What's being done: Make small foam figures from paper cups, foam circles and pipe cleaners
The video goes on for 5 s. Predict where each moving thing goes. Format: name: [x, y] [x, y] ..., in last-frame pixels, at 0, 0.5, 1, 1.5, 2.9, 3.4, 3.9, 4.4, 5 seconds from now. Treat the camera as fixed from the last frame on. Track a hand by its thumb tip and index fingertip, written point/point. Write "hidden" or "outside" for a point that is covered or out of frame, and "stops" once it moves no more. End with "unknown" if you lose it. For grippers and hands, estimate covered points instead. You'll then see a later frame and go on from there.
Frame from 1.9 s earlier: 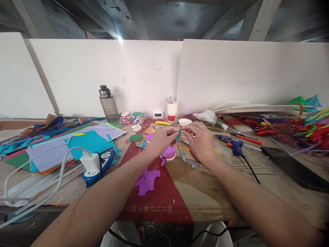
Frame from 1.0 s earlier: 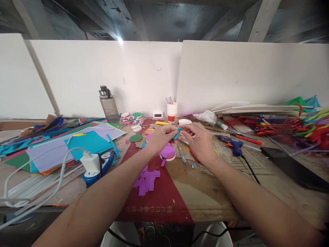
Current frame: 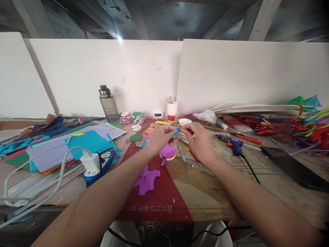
small blue foam strip: [177, 133] [178, 136] [178, 136] [178, 136] [176, 127] [174, 126] [171, 123] [164, 123] [159, 122]
red-handled scissors: [192, 151] [192, 151] [192, 151] [192, 151] [192, 151] [192, 151] [192, 151] [193, 148] [187, 136]
left hand: [182, 131]/[181, 133] [181, 134]/[184, 134] [178, 135]/[183, 136] [181, 135]/[184, 136] [179, 127]/[175, 128] [176, 125]/[176, 126] [175, 124]/[175, 125] [167, 125]/[167, 123] [161, 123]/[160, 123]
right hand: [183, 130]/[181, 131] [182, 130]/[180, 132] [182, 131]/[179, 129] [183, 130]/[179, 130] [182, 130]/[181, 133] [179, 133]/[180, 136] [180, 132]/[180, 135] [198, 151]/[193, 145] [183, 142]/[180, 140]

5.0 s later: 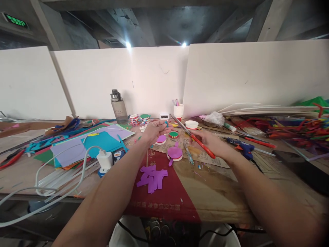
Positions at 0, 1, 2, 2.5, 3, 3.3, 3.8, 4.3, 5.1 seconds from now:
small blue foam strip: [167, 123] [168, 126] [169, 127] [168, 127] [168, 127] [165, 124] [170, 127] [181, 133] [186, 130]
red-handled scissors: [194, 138] [194, 140] [193, 141] [192, 141] [192, 141] [197, 143] [202, 149] hidden hidden
left hand: [169, 125]/[167, 125] [170, 128]/[168, 128] [172, 130]/[169, 130] [172, 130]/[169, 130] [173, 129]/[169, 130] [168, 125]/[166, 126] [171, 124]/[167, 125] [186, 130]/[181, 134] [191, 134]/[186, 138]
right hand: [191, 143]/[188, 142] [190, 149]/[196, 153] [186, 149]/[195, 153] [186, 150]/[197, 152] [188, 149]/[197, 151] [197, 144]/[197, 146] [207, 152]/[205, 150] [184, 136]/[185, 140] [186, 137]/[188, 142]

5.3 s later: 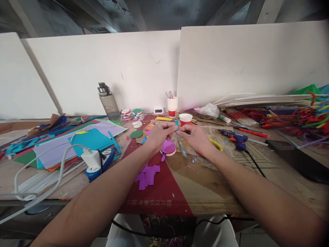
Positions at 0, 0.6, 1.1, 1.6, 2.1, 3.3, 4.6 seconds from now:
small blue foam strip: [176, 124] [169, 122] [155, 117] stops
red-handled scissors: hidden [196, 144] [194, 141] [184, 129] [184, 137] [179, 139] [178, 140]
left hand: [181, 127]/[177, 132] [172, 120]/[168, 124] [158, 115]/[156, 119] [155, 115]/[153, 119] stops
right hand: [177, 132]/[180, 137] [194, 137]/[197, 140] [196, 141]/[193, 137] [184, 137]/[177, 125] [181, 140]/[174, 134] [173, 146]/[172, 146] [174, 145]/[174, 148]

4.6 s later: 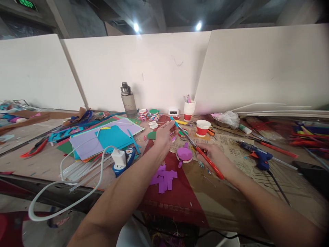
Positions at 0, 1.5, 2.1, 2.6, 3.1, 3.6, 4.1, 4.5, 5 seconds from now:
small blue foam strip: [174, 122] [174, 121] [174, 121] [173, 120] [179, 130] [179, 133] stops
red-handled scissors: [198, 149] [198, 149] [198, 149] [199, 148] [205, 143] [204, 146] stops
left hand: [174, 121]/[174, 123] [176, 119]/[173, 122] [176, 119]/[173, 122] [173, 119]/[172, 121] [182, 129]/[180, 129] [181, 132]/[177, 133] [180, 133]/[176, 133] stops
right hand: [194, 154]/[194, 156] [192, 152]/[190, 154] [193, 152]/[193, 156] [194, 151]/[194, 151] [198, 147]/[200, 148] [197, 150]/[197, 151] [197, 150]/[196, 152] [197, 152]/[200, 154] [197, 151]/[197, 152]

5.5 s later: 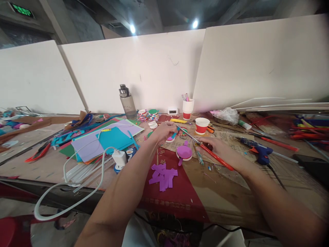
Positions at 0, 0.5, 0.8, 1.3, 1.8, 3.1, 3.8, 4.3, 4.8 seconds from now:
small blue foam strip: [176, 132] [176, 132] [175, 132] [173, 123] [178, 126] [203, 140] [202, 145] [204, 149] [204, 149]
red-handled scissors: [201, 145] [201, 145] [201, 144] [211, 143] [216, 146] hidden hidden hidden hidden
left hand: [177, 132]/[174, 132] [177, 133]/[176, 132] [177, 132]/[174, 131] [174, 120]/[171, 121] [180, 124]/[175, 127] [194, 139]/[187, 141] [187, 155]/[177, 150] [188, 156]/[179, 150] [187, 150]/[183, 143]
right hand: [197, 149]/[194, 149] [196, 148]/[194, 149] [197, 146]/[196, 148] [212, 142]/[211, 143] [217, 146]/[219, 145] [205, 145]/[209, 149] [206, 150]/[208, 154] [204, 144]/[205, 146] [200, 141]/[200, 144]

